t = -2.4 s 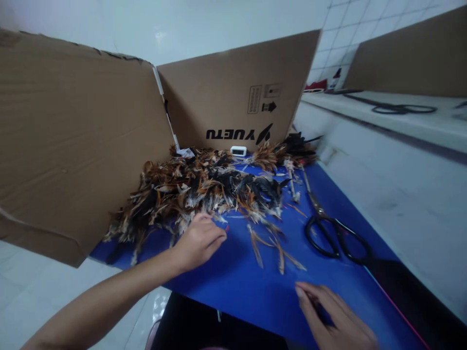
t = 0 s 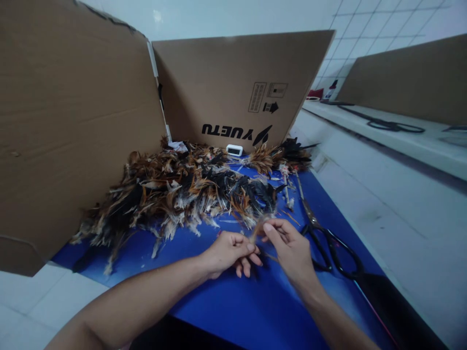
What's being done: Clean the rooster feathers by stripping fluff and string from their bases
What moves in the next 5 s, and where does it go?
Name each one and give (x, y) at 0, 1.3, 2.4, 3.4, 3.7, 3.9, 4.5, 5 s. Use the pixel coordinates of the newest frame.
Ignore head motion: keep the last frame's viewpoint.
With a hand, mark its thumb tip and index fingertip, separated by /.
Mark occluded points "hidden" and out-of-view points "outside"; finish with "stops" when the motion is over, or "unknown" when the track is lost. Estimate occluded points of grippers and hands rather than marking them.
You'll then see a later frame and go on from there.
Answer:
small bunch of brown rooster feathers: (259, 229) (262, 235) (264, 240) (261, 235) (263, 240) stops
left hand: (260, 244)/(259, 252) (256, 239)/(249, 240) (257, 242)/(252, 243) (252, 236)/(249, 238) (252, 236)/(250, 240) (252, 238)/(251, 242) (254, 239)/(251, 242) (252, 235)/(247, 243)
right hand: (266, 225)/(265, 226) (254, 235)/(255, 240) (255, 240)/(256, 243) (257, 238)/(257, 241) (254, 240)/(254, 242) (252, 239)/(251, 239) (253, 239)/(249, 239) (254, 237)/(253, 234)

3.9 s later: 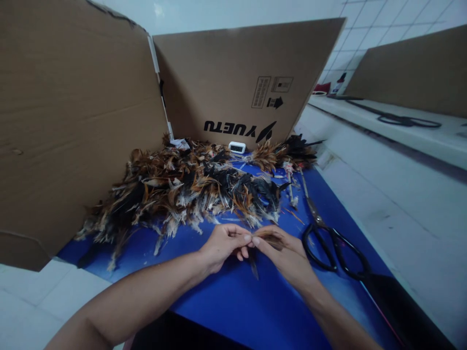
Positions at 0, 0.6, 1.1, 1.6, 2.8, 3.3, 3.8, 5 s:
small bunch of brown rooster feathers: (268, 239) (266, 240) (266, 239) (263, 229) (247, 215) (247, 215) (255, 221) (258, 233)
slender brown rooster feather: (253, 265) (253, 265) (253, 265) (253, 265) (256, 250) (250, 249) (261, 259) (250, 262)
left hand: (255, 237)/(253, 240) (256, 238)/(254, 241) (255, 234)/(249, 242) (252, 231)/(248, 239) (239, 215)/(236, 223) (240, 216)/(237, 223) (248, 225)/(242, 232) (250, 229)/(244, 238)
right hand: (255, 238)/(254, 237) (255, 238)/(252, 238) (256, 235)/(255, 233) (255, 237)/(256, 230) (260, 242)/(260, 250) (253, 246)/(254, 253) (255, 244)/(262, 255) (248, 248)/(237, 244)

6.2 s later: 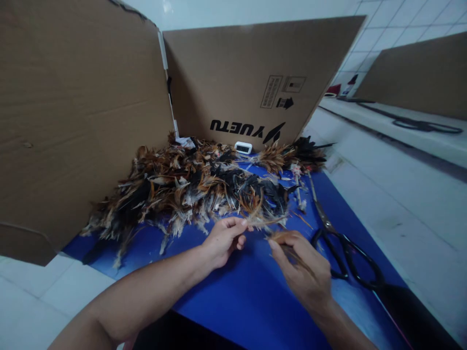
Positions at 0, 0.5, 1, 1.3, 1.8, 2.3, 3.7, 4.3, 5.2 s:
small bunch of brown rooster feathers: (261, 218) (279, 237) (280, 237) (281, 240) (278, 242) (272, 236) (263, 227) (275, 239) (280, 247)
left hand: (252, 220)/(250, 230) (262, 233)/(257, 241) (264, 234)/(258, 242) (263, 234)/(258, 243) (262, 235)/(257, 242) (262, 232)/(256, 241) (249, 218)/(244, 227) (259, 229)/(254, 239) (265, 237)/(259, 245)
right hand: (272, 243)/(272, 246) (275, 234)/(276, 241) (267, 236)/(267, 240) (266, 237)/(267, 242) (263, 236)/(265, 244) (268, 235)/(269, 240) (289, 256)/(289, 260) (285, 235)/(292, 227) (274, 246)/(280, 235)

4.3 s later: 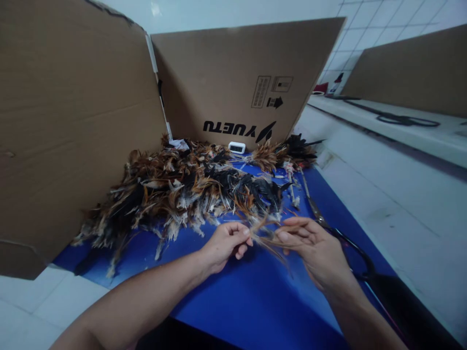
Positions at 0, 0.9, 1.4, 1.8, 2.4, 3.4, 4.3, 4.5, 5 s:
small bunch of brown rooster feathers: (269, 238) (274, 246) (273, 247) (272, 247) (272, 245) (258, 225) (257, 225) (259, 231) (252, 220)
left hand: (253, 229)/(249, 239) (259, 236)/(254, 245) (259, 236)/(255, 245) (257, 235)/(253, 244) (257, 233)/(252, 242) (244, 219)/(240, 228) (243, 218)/(240, 225) (246, 222)/(245, 228) (241, 216)/(241, 226)
right hand: (279, 233)/(286, 225) (268, 245)/(274, 234) (266, 246)/(272, 234) (264, 245)/(271, 234) (264, 244)/(272, 233) (273, 236)/(271, 234) (267, 236)/(267, 241) (264, 242)/(263, 246) (267, 240)/(265, 238)

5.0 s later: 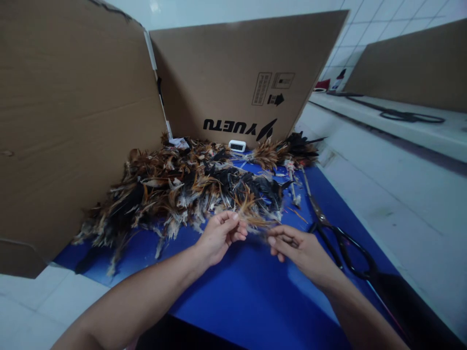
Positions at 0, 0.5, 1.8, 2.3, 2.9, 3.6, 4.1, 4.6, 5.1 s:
small bunch of brown rooster feathers: (252, 219) (248, 211) (259, 227) (262, 230) (266, 232) (266, 233) (269, 233) (274, 235) (274, 235)
left hand: (241, 214)/(241, 224) (234, 209)/(233, 213) (245, 219)/(242, 225) (250, 224)/(248, 233) (251, 228)/(251, 236) (250, 224)/(248, 234) (251, 227)/(248, 236) (255, 232)/(254, 244) (259, 234)/(255, 246)
right hand: (268, 238)/(265, 236) (282, 231)/(275, 226) (262, 243)/(256, 238) (269, 243)/(267, 239) (267, 243)/(265, 240) (282, 230)/(275, 228) (260, 238)/(256, 231) (258, 241)/(256, 241) (260, 240)/(259, 241)

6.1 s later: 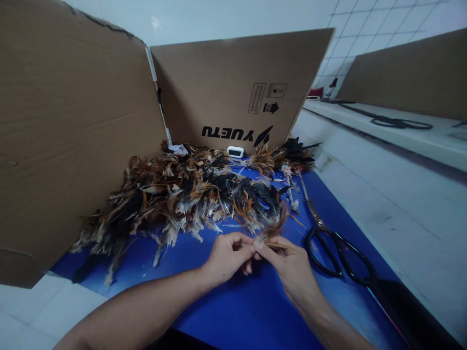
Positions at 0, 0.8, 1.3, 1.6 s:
right hand: (256, 244)/(260, 251) (259, 241)/(260, 244) (257, 240)/(258, 244) (254, 243)/(255, 239)

